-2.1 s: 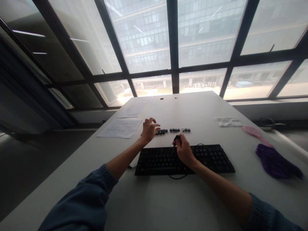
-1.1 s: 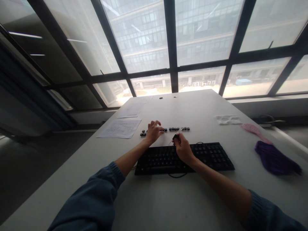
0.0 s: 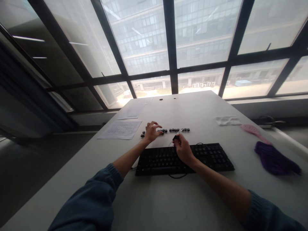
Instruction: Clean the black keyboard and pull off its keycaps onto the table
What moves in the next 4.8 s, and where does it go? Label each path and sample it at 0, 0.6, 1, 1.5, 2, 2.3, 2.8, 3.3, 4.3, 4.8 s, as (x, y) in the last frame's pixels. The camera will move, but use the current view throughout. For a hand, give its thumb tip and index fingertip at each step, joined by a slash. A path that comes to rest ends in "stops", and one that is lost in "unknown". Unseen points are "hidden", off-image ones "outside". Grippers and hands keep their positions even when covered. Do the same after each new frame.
black wire keycap puller: (176, 138) (176, 138) (177, 138) (175, 140) (171, 144) (173, 145) (176, 141) (177, 139) (180, 137) (180, 137)
black keycap: hidden hidden hidden hidden hidden hidden (173, 147) (174, 145) (162, 131) (162, 132)
left hand: (162, 132)/(162, 128) (165, 123)/(164, 130) (163, 121)/(164, 125) (167, 139)/(169, 142) (168, 150)/(171, 152) (173, 152)/(173, 154) (173, 149)/(174, 148) (174, 151)/(176, 147) (165, 132)/(166, 130) (166, 133)/(167, 133)
right hand: (175, 140)/(174, 140) (175, 140)/(174, 140) (176, 139)/(175, 139) (176, 143)/(175, 145) (174, 147)/(174, 149) (174, 147)/(174, 150) (176, 143)/(175, 144) (177, 142)/(176, 142) (180, 138)/(179, 140) (180, 138)/(179, 140)

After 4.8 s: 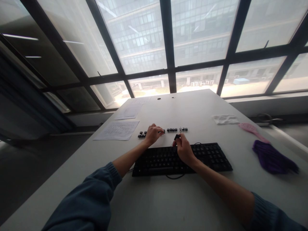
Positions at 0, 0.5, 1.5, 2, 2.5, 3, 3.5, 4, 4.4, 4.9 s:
black wire keycap puller: (177, 137) (178, 137) (175, 144) (177, 140) (178, 139) (179, 139) stops
black keycap: hidden hidden hidden (174, 146) (174, 145) (175, 145) (175, 145) (176, 145) (166, 136) (164, 131)
left hand: (164, 133)/(165, 133) (163, 132)/(163, 131) (176, 152)/(175, 151) (174, 149)/(174, 147) (174, 149)/(175, 142) (173, 149)/(177, 147) (174, 150)/(176, 147) (175, 151)/(179, 150) (168, 138)/(170, 134) (167, 132)/(168, 132)
right hand: (177, 139)/(177, 140) (178, 139)/(177, 140) (177, 145)/(176, 148) (177, 142)/(176, 142) (178, 141)/(177, 142) (178, 141)/(178, 143) (178, 140)/(178, 141) stops

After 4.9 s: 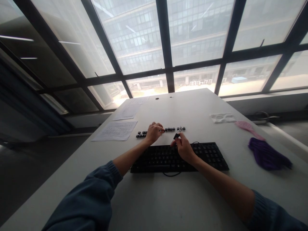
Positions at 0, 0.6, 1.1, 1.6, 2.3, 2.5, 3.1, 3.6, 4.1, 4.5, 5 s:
black wire keycap puller: (177, 136) (177, 137) (178, 136) (175, 143) (178, 138) (177, 139) (178, 137) (180, 136) (179, 137) (182, 134) (179, 143)
black keycap: hidden hidden hidden hidden (174, 144) (173, 144) (174, 144) (165, 128) (167, 131) (165, 133) (165, 133)
left hand: (164, 132)/(165, 131) (163, 132)/(163, 131) (169, 146)/(173, 145) (176, 151)/(175, 152) (175, 147)/(175, 145) (175, 146)/(175, 145) (174, 148)/(179, 144) (166, 131)/(168, 128) (166, 133)/(167, 131) (168, 133)/(169, 132) (178, 150)/(178, 151)
right hand: (176, 138)/(175, 138) (176, 138)/(176, 139) (179, 139)/(178, 140) (177, 145)/(176, 147) (178, 140)/(177, 140) (177, 141)/(176, 140) (179, 140)/(178, 141) (179, 138)/(178, 139) (178, 139)/(177, 140) (181, 136)/(180, 137) (180, 144)/(180, 147)

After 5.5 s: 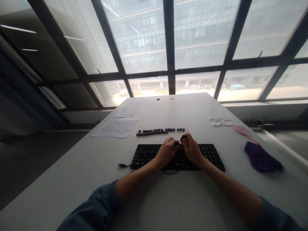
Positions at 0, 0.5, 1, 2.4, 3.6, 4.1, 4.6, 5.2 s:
black wire keycap puller: (184, 137) (183, 137) (184, 135) (185, 135) (198, 133) stops
black keycap: (180, 143) (179, 143) (180, 142) (168, 129) (173, 131) stops
black keycap: hidden hidden hidden hidden (185, 146) (185, 146) (174, 129) (174, 130)
left hand: (179, 146)/(180, 145) (178, 145)/(179, 144) (179, 148)/(183, 144) (169, 133)/(170, 132) (186, 149)/(186, 149) (185, 149)/(187, 148) (175, 130)/(174, 129) (175, 132)/(176, 131)
right hand: (184, 139)/(183, 141) (182, 139)/(182, 140) (184, 138)/(183, 139) (184, 137)/(183, 138) (197, 133)/(195, 136) stops

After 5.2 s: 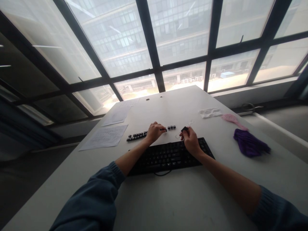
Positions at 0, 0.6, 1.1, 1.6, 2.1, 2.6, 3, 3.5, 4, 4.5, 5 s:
black wire keycap puller: (185, 130) (185, 130) (183, 134) (181, 139) (183, 134) (183, 134) (184, 132) (186, 130) (185, 131) (187, 130) (185, 137)
black keycap: hidden hidden hidden hidden (180, 141) (180, 140) (181, 139) (169, 127) (168, 130) stops
left hand: (166, 131)/(166, 130) (164, 131)/(165, 131) (175, 141)/(179, 141) (183, 147)/(181, 147) (181, 143)/(181, 141) (179, 144)/(183, 140) (179, 144)/(183, 141) (170, 130)/(171, 128) (169, 131)/(170, 129) (169, 128)/(169, 128) (182, 146)/(182, 145)
right hand: (184, 130)/(183, 133) (184, 130)/(184, 133) (183, 136)/(183, 137) (182, 140)/(183, 143) (183, 137)/(183, 138) (183, 136)/(183, 137) (184, 135)/(184, 136) (184, 133)/(185, 135) (184, 133)/(184, 135) (186, 133)/(185, 134) (186, 139)/(186, 142)

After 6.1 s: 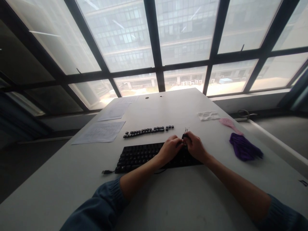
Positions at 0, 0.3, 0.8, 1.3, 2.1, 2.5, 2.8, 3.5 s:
black wire keycap puller: (185, 136) (185, 134) (186, 132) (187, 131) (190, 130) (185, 136) (184, 138) (187, 133)
black keycap: (182, 142) (182, 140) (183, 138) (170, 126) stops
left hand: (183, 145)/(183, 143) (182, 144)/(183, 140) (182, 144)/(184, 141) (171, 129)/(172, 128) (172, 129)/(172, 128) (184, 146)/(184, 144) (185, 145)/(184, 147) (184, 142)/(185, 140)
right hand: (186, 138)/(185, 139) (185, 137)/(184, 137) (186, 135)/(185, 136) (186, 134)/(186, 135) (189, 132)/(188, 134) (186, 138)/(187, 141) (186, 140)/(186, 143) (187, 135)/(187, 137)

